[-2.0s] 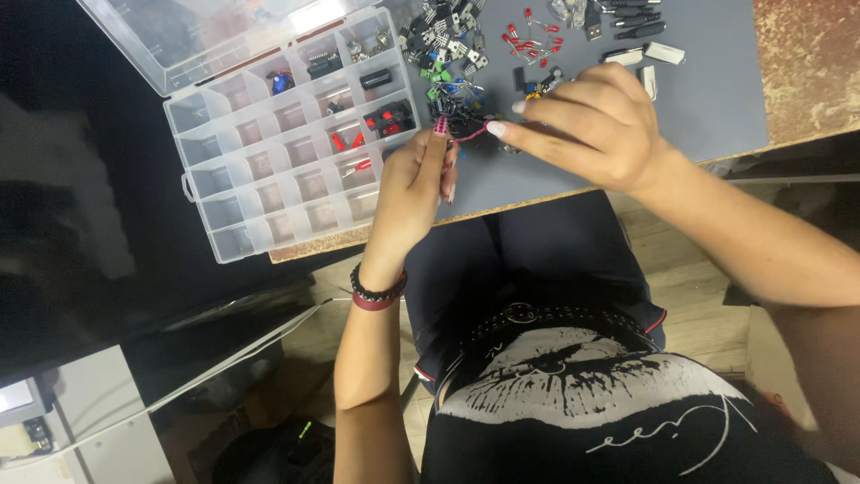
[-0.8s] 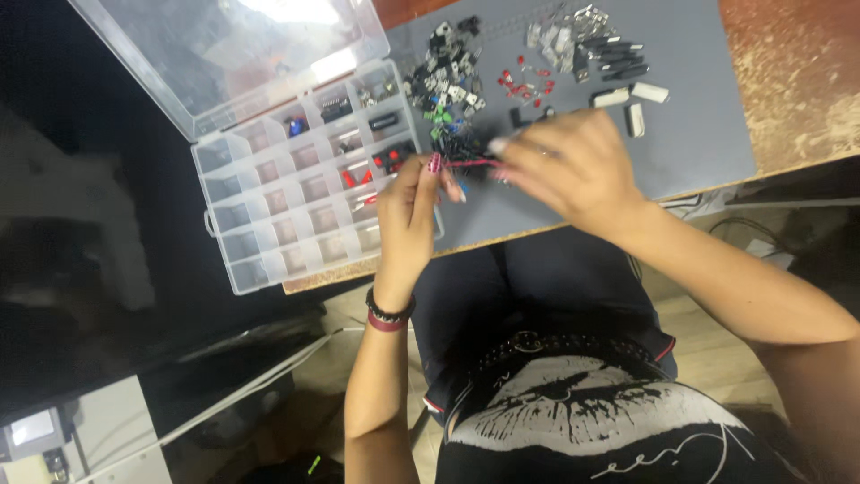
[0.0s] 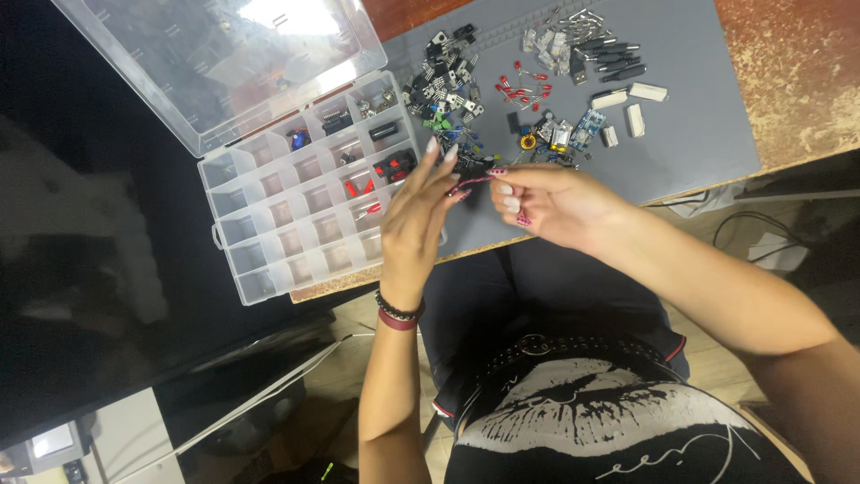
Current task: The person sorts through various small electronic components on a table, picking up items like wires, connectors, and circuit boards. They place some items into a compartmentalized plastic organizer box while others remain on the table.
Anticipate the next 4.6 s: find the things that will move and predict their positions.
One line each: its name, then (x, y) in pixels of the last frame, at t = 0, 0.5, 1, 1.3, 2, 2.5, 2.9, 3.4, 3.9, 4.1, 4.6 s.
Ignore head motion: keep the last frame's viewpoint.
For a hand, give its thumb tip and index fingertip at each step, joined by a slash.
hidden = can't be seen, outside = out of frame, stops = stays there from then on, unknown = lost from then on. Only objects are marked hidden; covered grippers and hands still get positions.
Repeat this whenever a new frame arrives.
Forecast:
red and black wire: (472, 181) (470, 196) (451, 183) (458, 192) (485, 198) (476, 200) (464, 196) (474, 200) (466, 202) (465, 208) (467, 242)
left hand: (461, 193)/(463, 183) (486, 199)/(468, 192) (464, 186)/(447, 164) (469, 196)/(456, 178) (487, 209)/(486, 185) (468, 214)/(469, 195) (457, 208)/(459, 193) (477, 208)/(466, 194) (469, 205)/(461, 190) (476, 211)/(464, 194) (475, 254)/(475, 236)
right hand: (497, 179)/(502, 189) (479, 186)/(481, 199) (472, 194)/(475, 211) (479, 204)/(481, 200) (484, 169)/(504, 191) (490, 161)/(486, 200) (481, 170)/(477, 206) (479, 182)/(460, 199) (482, 204)/(464, 221) (480, 213)/(473, 230) (484, 239)/(491, 241)

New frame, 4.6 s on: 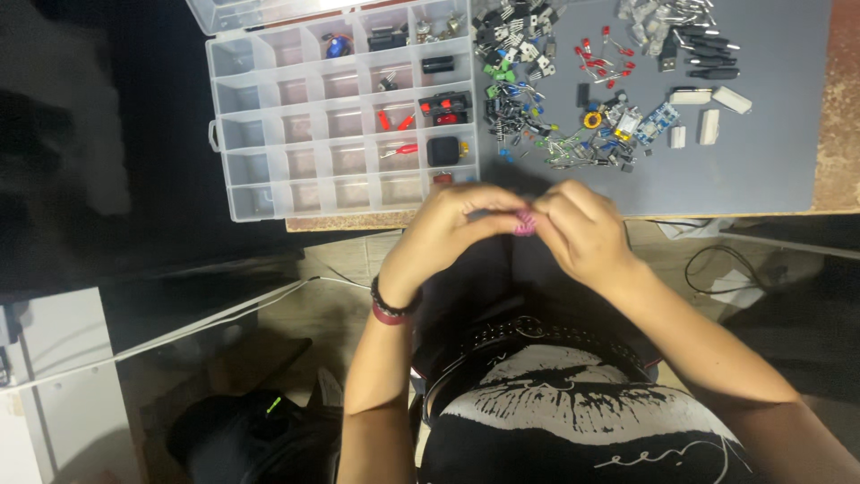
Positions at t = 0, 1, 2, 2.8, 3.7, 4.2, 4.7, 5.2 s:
red and black wire: (524, 211) hidden hidden (326, 49) stops
long white ceramic resistor: (691, 95) (691, 95) (691, 95) hidden (574, 113) (554, 144) stops
left hand: (527, 226)/(531, 206) (313, 25)/(308, 29) (324, 41)/(326, 28) (442, 139)/(442, 130) (568, 123)/(576, 151) (546, 147)/(554, 141) (536, 145)/(560, 174) (528, 136)/(550, 171)
right hand: (529, 213)/(532, 216) (608, 254)/(609, 263) (613, 247)/(616, 256) (697, 101)/(693, 93) (592, 122)/(587, 117) (570, 143)/(582, 138) (628, 138)/(580, 160) (627, 114)/(593, 157)

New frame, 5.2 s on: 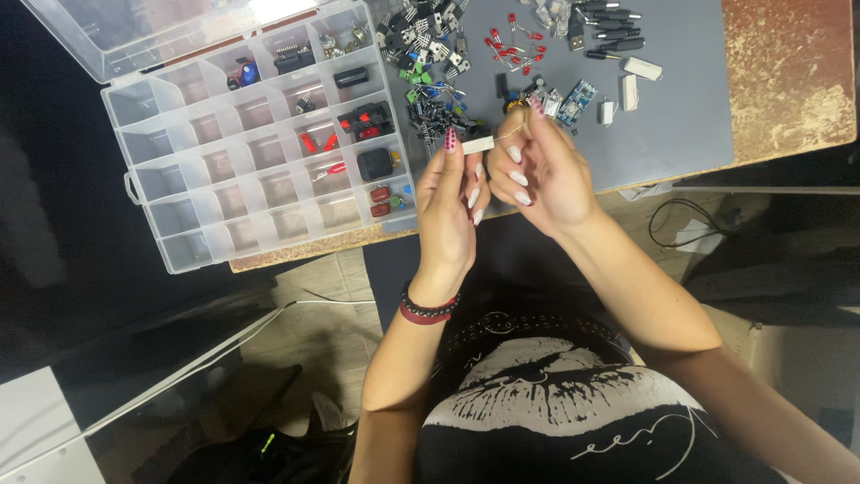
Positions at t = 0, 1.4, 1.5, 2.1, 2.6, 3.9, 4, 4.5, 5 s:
long white ceramic resistor: (477, 145) (500, 156) (491, 156) (382, 134) (230, 116) (258, 124) stops
long white ceramic resistor: (629, 93) (629, 93) (629, 93) (629, 93) (629, 93) (629, 93) (629, 93) (607, 99) (506, 144)
left hand: (447, 141)/(477, 172) (479, 153)/(492, 180) (469, 155)/(487, 177) (385, 199)/(396, 200) (407, 248)/(411, 258) (531, 204)/(533, 213) (543, 199)/(542, 209) (523, 166)/(525, 180) (493, 142)/(504, 154)
right hand: (536, 106)/(513, 153) (518, 140)/(499, 177) (508, 147)/(494, 172) (392, 130)/(378, 125) (231, 120)/(226, 109) (594, 117)/(647, 81) (611, 106)/(649, 82) (620, 97)/(627, 96) (509, 142)/(518, 132)

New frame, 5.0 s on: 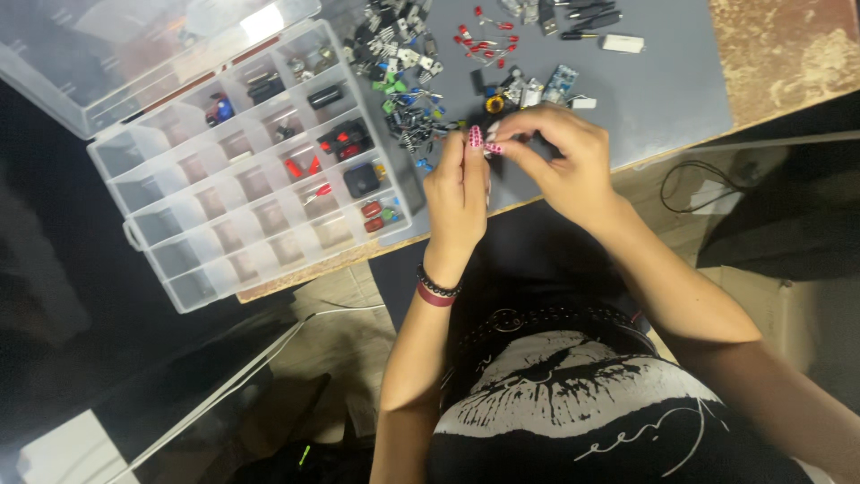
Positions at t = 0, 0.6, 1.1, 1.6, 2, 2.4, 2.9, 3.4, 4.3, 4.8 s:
long white ceramic resistor: (486, 142) (453, 153) (455, 162) (448, 167) (451, 164) (453, 160) (458, 169) (453, 169) (465, 176) (424, 181)
left hand: (471, 144)/(485, 155) (435, 172)/(450, 175) (435, 183)/(443, 174) (417, 176)/(439, 188) (423, 164)/(451, 178) (424, 161)/(444, 181) (432, 170)/(449, 185) (441, 169)/(453, 183) (449, 181)/(445, 163) (400, 203)/(397, 179)
right hand: (487, 143)/(494, 131) (462, 165)/(461, 144) (454, 181)/(464, 158) (486, 155)/(466, 179) (480, 133)/(481, 170) (500, 118)/(483, 164) (494, 136)/(487, 187) (455, 159)/(483, 188) (476, 149)/(463, 177) (427, 177)/(429, 183)

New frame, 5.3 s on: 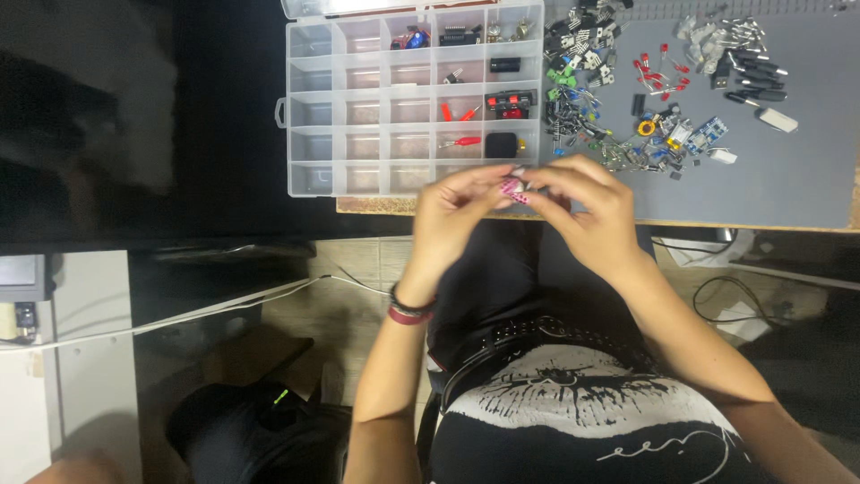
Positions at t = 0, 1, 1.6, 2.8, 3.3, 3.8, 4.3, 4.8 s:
long white ceramic resistor: (517, 186) (380, 68) (417, 74) stops
short white ceramic resistor: (723, 156) (723, 156) (723, 156) (737, 148) (648, 127) (635, 124) (649, 134) (646, 126)
left hand: (507, 189)/(508, 166) (404, 73)/(389, 58) (403, 63)/(403, 66) (628, 113)/(630, 108) (653, 138)/(658, 109) (637, 134)/(644, 110) (650, 144)/(658, 125) (646, 129)/(666, 106)
right hand: (523, 191)/(524, 173) (605, 186)/(602, 182) (608, 192)/(601, 190) (736, 143)/(747, 137) (662, 120)/(687, 96) (668, 131)/(690, 112) (699, 112)/(673, 118) (724, 98)/(677, 113)

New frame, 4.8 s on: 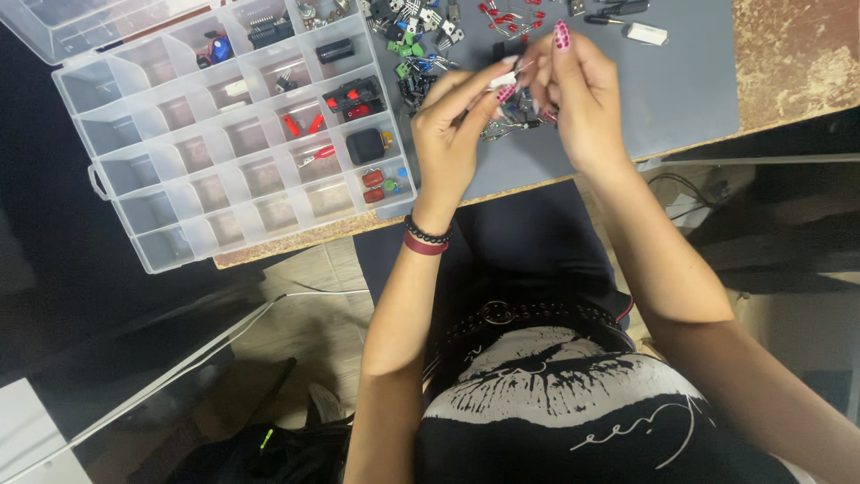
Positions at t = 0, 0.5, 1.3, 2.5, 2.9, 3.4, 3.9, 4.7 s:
short white ceramic resistor: (503, 82) (507, 76) (494, 90) (514, 91) (508, 85) (485, 76) (477, 89) (461, 79)
left hand: (495, 92)/(503, 63) (484, 85)/(479, 53) (448, 81)/(473, 108) (480, 91)/(500, 100) (500, 97)/(496, 67) (473, 84)/(482, 59) (469, 86)/(484, 80) (447, 78)/(462, 73)
right hand: (563, 37)/(525, 63) (521, 62)/(509, 100) (508, 75)/(498, 117) (526, 66)/(520, 106) (522, 65)/(514, 117) (533, 66)/(515, 82) (485, 115)/(487, 105) (474, 102)/(469, 100)

